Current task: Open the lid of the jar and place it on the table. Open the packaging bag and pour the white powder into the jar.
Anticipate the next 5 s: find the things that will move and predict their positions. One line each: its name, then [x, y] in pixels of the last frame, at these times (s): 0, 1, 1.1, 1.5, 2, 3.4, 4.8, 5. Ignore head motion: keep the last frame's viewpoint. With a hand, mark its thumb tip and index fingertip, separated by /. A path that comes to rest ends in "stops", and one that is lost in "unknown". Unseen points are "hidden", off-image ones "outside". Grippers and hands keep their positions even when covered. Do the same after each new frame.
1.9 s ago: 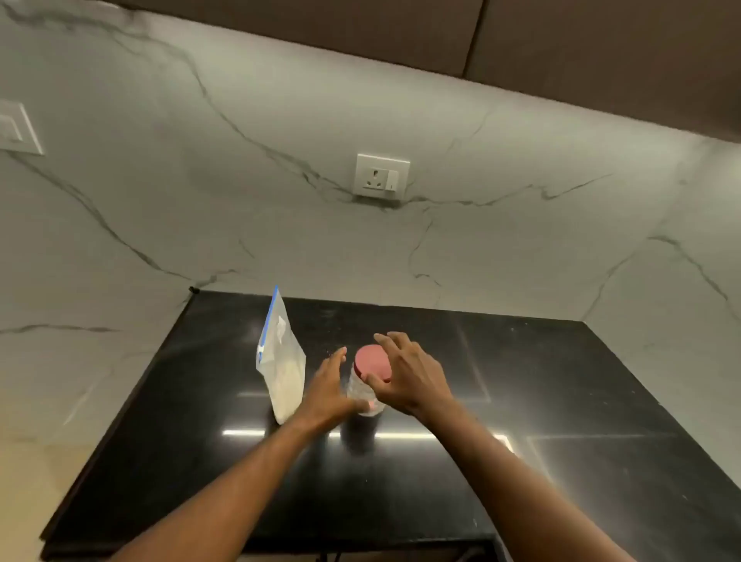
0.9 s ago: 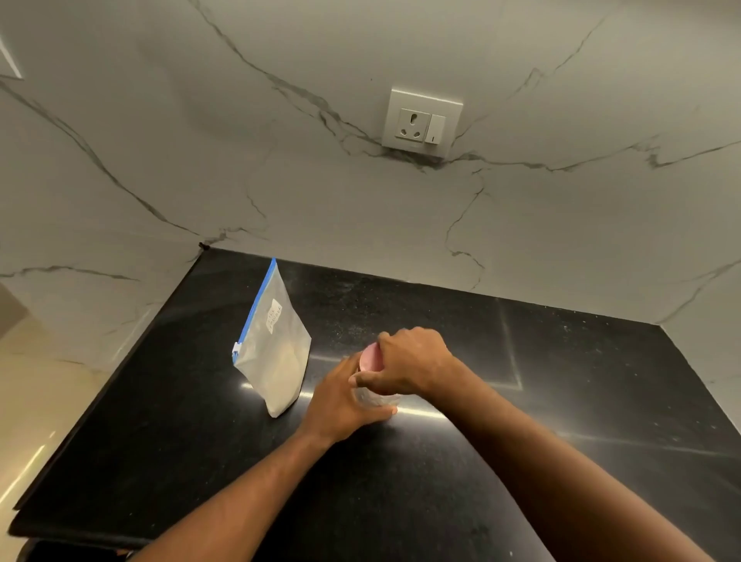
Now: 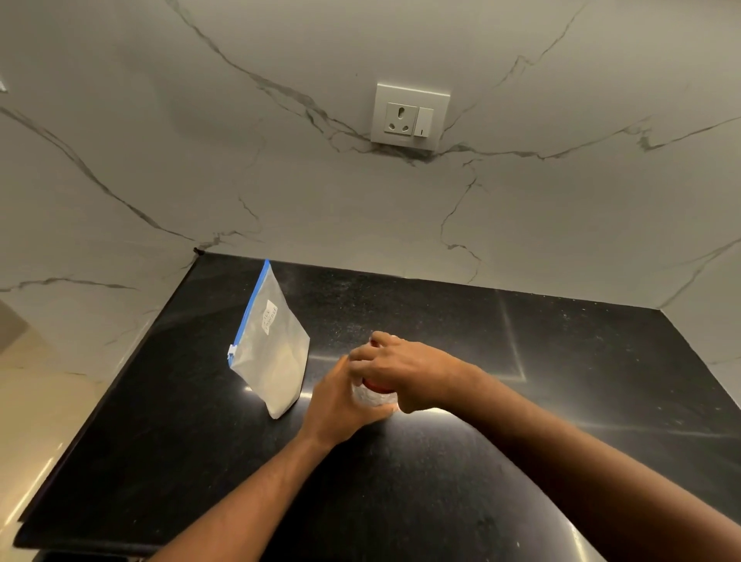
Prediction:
pinkish-red jar lid: [377, 377] [402, 340] [425, 334] [427, 371] hidden [426, 374] stops
left hand: [398, 402]/[377, 363] [403, 404]/[376, 353] [402, 405]/[373, 352] [406, 407]/[375, 348] [303, 395]/[294, 378] [225, 338]/[222, 348] [237, 304]/[231, 294] [235, 299]/[242, 299]
right hand: [394, 399]/[345, 366] [402, 372]/[384, 322] [411, 359]/[429, 325] [414, 393]/[431, 391] [344, 348]/[340, 326] [284, 269]/[275, 259] [276, 289]/[276, 305] [290, 295]/[295, 306]

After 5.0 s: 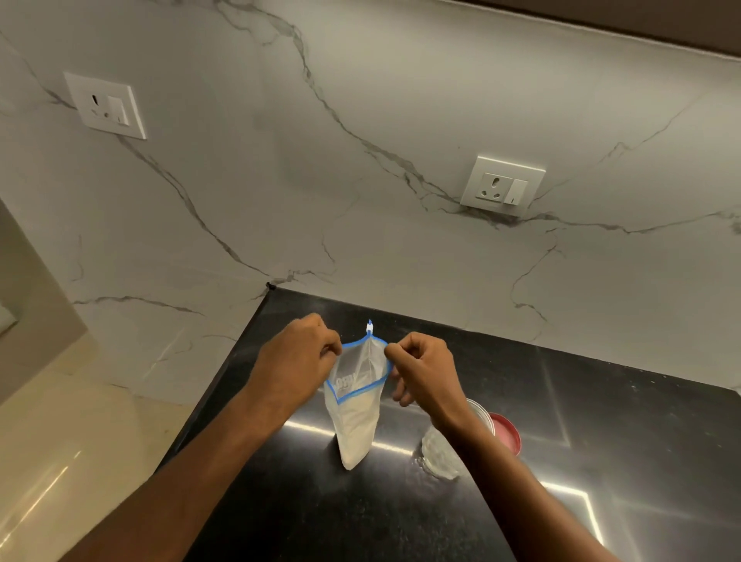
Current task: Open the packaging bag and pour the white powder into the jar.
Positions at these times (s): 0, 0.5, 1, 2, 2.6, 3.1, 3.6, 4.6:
clear plastic bag with blue zipper: [357, 397] [357, 402] [418, 294] [555, 370] [566, 399] [557, 400] [558, 393] [555, 388]
left hand: [335, 347]/[340, 347] [381, 329]/[370, 341] [463, 243]/[445, 262] [556, 301]/[554, 313] [505, 363]/[508, 366] [477, 374]/[480, 370] [472, 373]/[475, 363] [463, 371]/[468, 360]
right hand: [387, 349]/[391, 359] [375, 351]/[373, 360] [482, 323]/[471, 333] [652, 390]/[651, 386] [671, 384]/[682, 379] [656, 363]/[680, 370] [654, 348]/[676, 353] [647, 338]/[667, 340]

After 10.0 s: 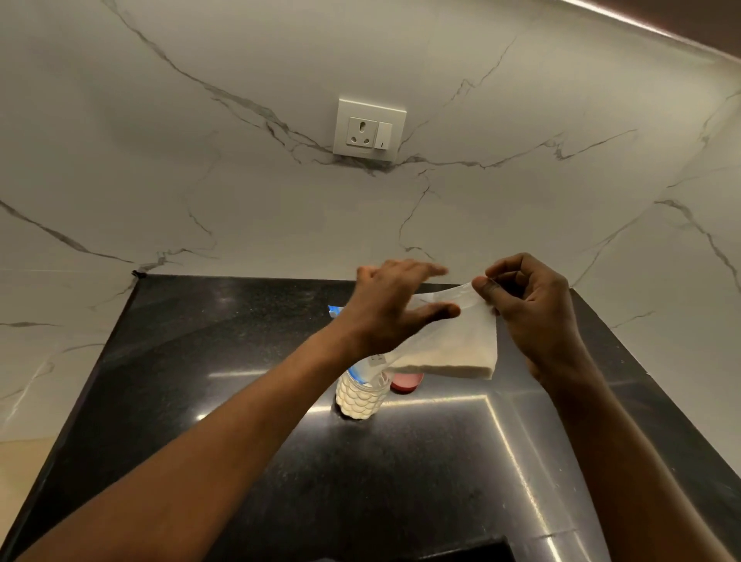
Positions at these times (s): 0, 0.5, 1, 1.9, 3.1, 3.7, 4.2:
clear plastic bag with blue zipper: [431, 337] [429, 339] [424, 338] [428, 326] [425, 323] [428, 317] [429, 317]
left hand: [454, 307]/[442, 274] [451, 298]/[462, 294] [358, 301]/[340, 286] [358, 321]/[360, 302] [361, 327]/[364, 310] stops
right hand: [478, 279]/[488, 271] [457, 344]/[467, 319] [477, 328]/[475, 329] [480, 313]/[479, 315] [477, 301]/[477, 306] [476, 295]/[476, 301] [474, 293]/[474, 298]

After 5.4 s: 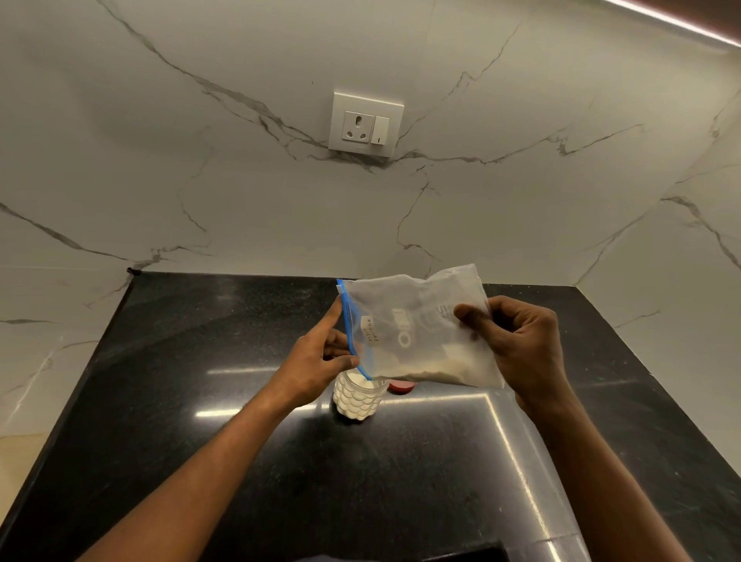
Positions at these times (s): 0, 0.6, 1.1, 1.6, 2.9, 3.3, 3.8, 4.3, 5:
clear plastic bag with blue zipper: [419, 329] [418, 325] [420, 321] [413, 317] [394, 317] [389, 318] [384, 325] [395, 323] [408, 325]
left hand: [357, 360]/[338, 291] [364, 360]/[341, 294] [362, 361]/[344, 298] [361, 358]/[351, 307] [352, 364]/[350, 327] [353, 363]/[348, 327] [353, 364]/[344, 321] [354, 366]/[350, 336] [360, 367]/[357, 328]
right hand: [467, 309]/[465, 314] [459, 300]/[461, 305] [461, 294]/[463, 302] [453, 289]/[454, 297] [443, 335]/[452, 331] [442, 330]/[449, 324] [440, 334]/[436, 329] [455, 326]/[452, 322] [459, 304]/[461, 288]

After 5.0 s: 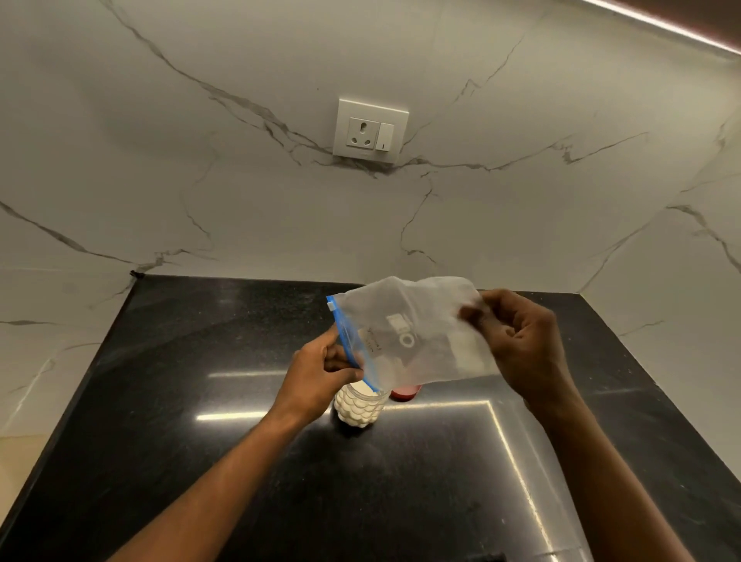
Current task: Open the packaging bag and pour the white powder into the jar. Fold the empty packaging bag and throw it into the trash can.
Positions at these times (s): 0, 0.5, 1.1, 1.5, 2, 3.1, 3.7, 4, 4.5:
clear plastic bag with blue zipper: [411, 333] [409, 338] [412, 337] [411, 340] [407, 330] [336, 355] [340, 363] [349, 357] [357, 354]
left hand: [363, 374]/[360, 334] [361, 377]/[359, 335] [358, 349]/[355, 325] [353, 341]/[352, 325] [351, 347]/[346, 326] [356, 283]/[357, 283] [366, 289]/[372, 289] [350, 286]/[354, 290] [303, 296]/[312, 298]
right hand: [463, 312]/[465, 296] [448, 323]/[459, 281] [453, 305]/[448, 292] [445, 353]/[452, 303] [458, 329]/[457, 325] [416, 305]/[420, 286] [378, 295]/[370, 293] [394, 287]/[388, 286] [407, 284]/[404, 280]

